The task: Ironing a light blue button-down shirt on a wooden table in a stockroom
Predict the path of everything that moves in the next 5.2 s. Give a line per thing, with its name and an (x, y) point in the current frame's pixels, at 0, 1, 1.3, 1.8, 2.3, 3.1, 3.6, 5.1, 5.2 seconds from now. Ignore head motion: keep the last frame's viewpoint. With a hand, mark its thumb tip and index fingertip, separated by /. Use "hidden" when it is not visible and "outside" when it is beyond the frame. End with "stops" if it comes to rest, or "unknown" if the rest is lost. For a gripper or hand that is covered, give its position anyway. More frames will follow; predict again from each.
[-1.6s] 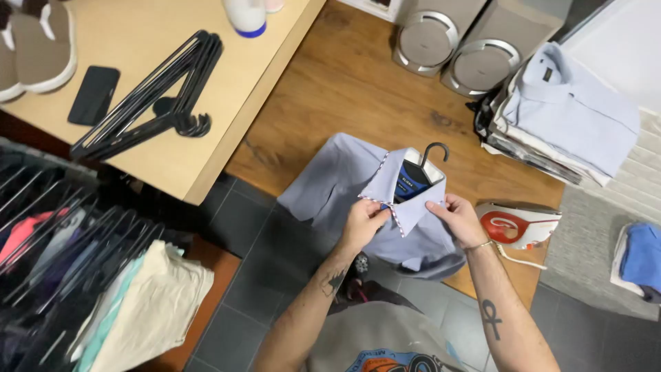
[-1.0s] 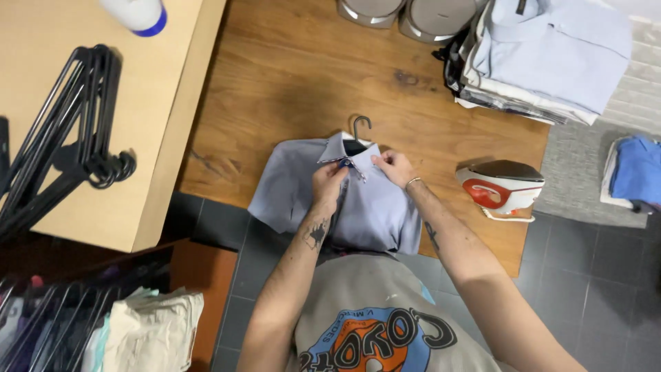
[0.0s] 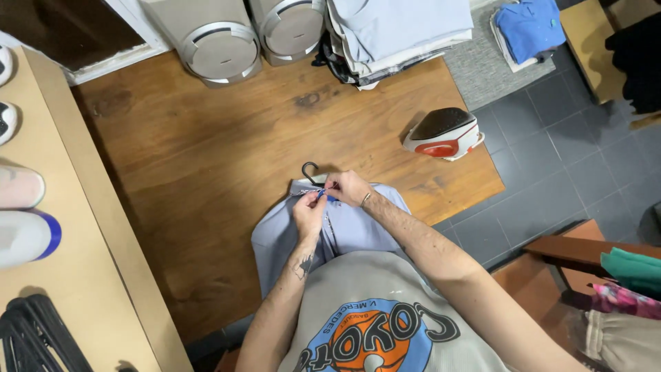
left hand: (325, 195)/(320, 192) (325, 203)/(324, 206) (328, 207)/(327, 210) (322, 199)/(321, 197) (328, 198)/(326, 195) (320, 199)/(320, 199) (328, 203)/(326, 202) stops

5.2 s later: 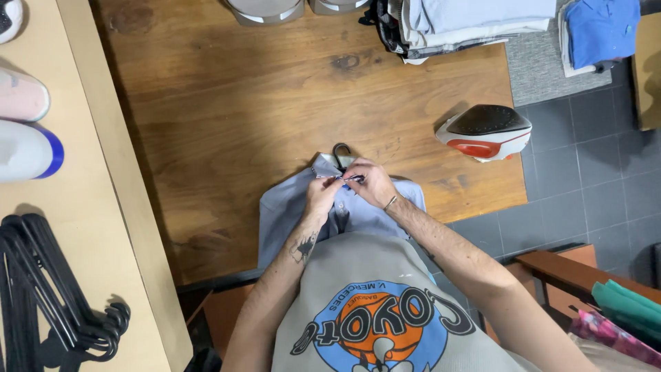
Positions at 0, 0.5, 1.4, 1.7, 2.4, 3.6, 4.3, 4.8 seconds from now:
left hand: (341, 180)/(341, 181) (339, 181)/(338, 179) (351, 185)/(345, 178) (343, 181)/(342, 178) (337, 186)/(336, 187) (345, 201)/(340, 199) (343, 192)/(340, 190) (342, 198)/(338, 195)
right hand: (345, 181)/(344, 178) (345, 186)/(338, 166) (352, 168)/(346, 166) (348, 185)/(345, 174) (342, 184)/(345, 183) (364, 178)/(358, 173) (348, 201)/(348, 197) (347, 200)/(348, 201)

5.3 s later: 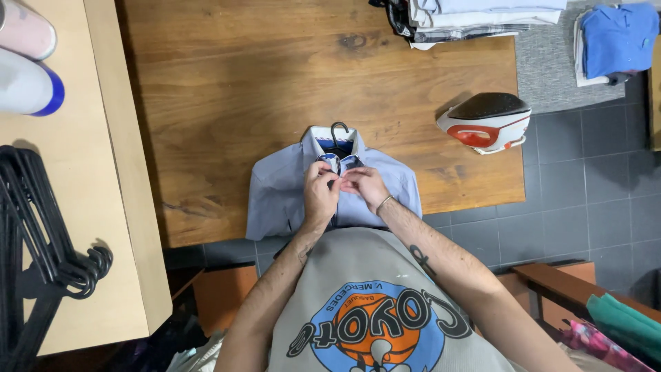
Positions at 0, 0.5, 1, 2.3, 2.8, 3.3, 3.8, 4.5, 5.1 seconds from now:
light blue button-down shirt: (336, 196) (335, 198) (335, 201) (333, 199) (335, 166) (311, 176) stops
black plastic hanger: (337, 148) (337, 148) (337, 148) (349, 166) (359, 65) (252, 154) (171, 228) outside hidden
left hand: (341, 179)/(336, 179) (341, 180)/(339, 151) (329, 173)/(328, 169) (289, 145)/(292, 138) (270, 69)/(259, 65) (159, 147)/(235, 142) (227, 239)/(134, 210) (38, 317)/outside (185, 201)/(170, 173)
right hand: (346, 176)/(341, 175) (345, 173)/(343, 178) (358, 190)/(359, 201) (375, 168)/(388, 173) (404, 74)/(410, 101) (315, 170)/(317, 162) (245, 251)/(235, 239) (331, 189)/(321, 158) (390, 181)/(410, 164)

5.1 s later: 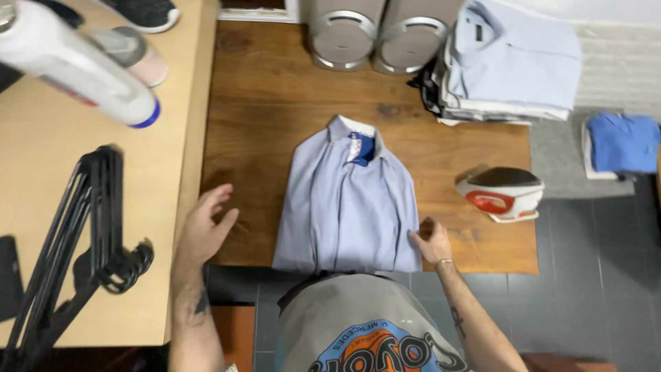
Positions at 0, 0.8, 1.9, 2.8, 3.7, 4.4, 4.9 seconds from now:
light blue button-down shirt: (348, 207) (349, 193) (336, 160) (336, 167) (359, 162) (361, 161) (368, 165)
left hand: (236, 212)/(229, 186) (266, 104)/(261, 113) (360, 247)/(369, 236) (428, 261)/(425, 245) (415, 126)/(418, 120) (411, 111)/(401, 108) (424, 127)/(424, 114)
right hand: (408, 233)/(428, 220) (444, 157)/(443, 157) (407, 279)/(421, 275) (441, 273)/(445, 263) (623, 117)/(627, 105) (591, 150)/(593, 147) (584, 175)/(588, 173)

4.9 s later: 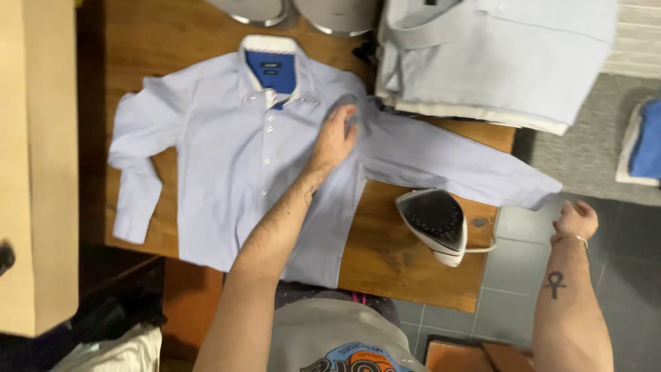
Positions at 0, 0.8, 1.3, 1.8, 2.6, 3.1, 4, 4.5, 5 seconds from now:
light blue button-down shirt: (263, 176) (266, 178) (263, 178) (264, 181) (270, 181) (269, 192) (273, 187) (273, 178) (264, 183)
left hand: (354, 126)/(355, 108) (187, 192)/(186, 198) (196, 224)/(190, 220) (193, 233)/(182, 226) (199, 249)/(196, 250) (178, 252)/(174, 253) (181, 246)/(182, 242) (186, 242)/(184, 241) (168, 227)/(165, 213)
right hand: (568, 207)/(576, 203) (430, 300)/(434, 297) (332, 272)/(342, 273) (333, 281)/(347, 281) (345, 281)/(356, 281) (359, 284)/(365, 283) (358, 291)/(364, 286) (351, 285)/(357, 285) (358, 293)/(363, 289)

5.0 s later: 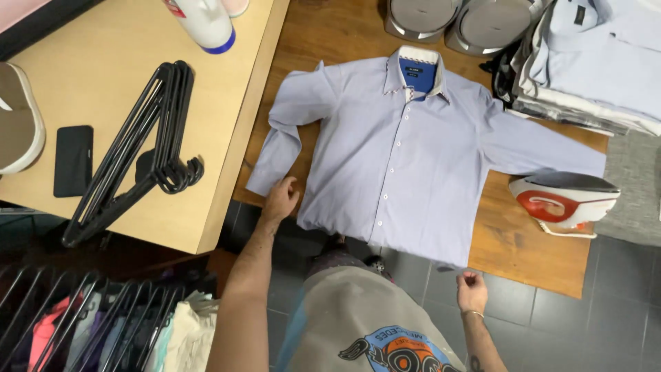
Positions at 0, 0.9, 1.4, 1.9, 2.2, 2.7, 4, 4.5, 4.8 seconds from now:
light blue button-down shirt: (395, 160) (395, 152) (394, 147) (394, 139) (396, 145) (401, 139) (402, 127) (399, 132) (399, 134)
red and white steam iron: (563, 200) (563, 200) (563, 200) (563, 200) (563, 200) (557, 195) (459, 108) (465, 113) (468, 119)
left hand: (296, 191)/(297, 179) (334, 116)/(318, 110) (321, 111)/(312, 106) (334, 100)/(329, 89) (407, 113)/(395, 98) (415, 93)/(406, 98) (419, 81)/(405, 93) (410, 90)/(403, 96) (408, 91)/(402, 97)
right hand: (460, 278)/(463, 276) (407, 236)/(431, 211) (412, 237)/(445, 215) (415, 234)/(453, 224) (416, 239)/(450, 228) (538, 223)/(568, 221) (459, 111)/(474, 117) (468, 117)/(481, 127) (470, 124)/(485, 133)

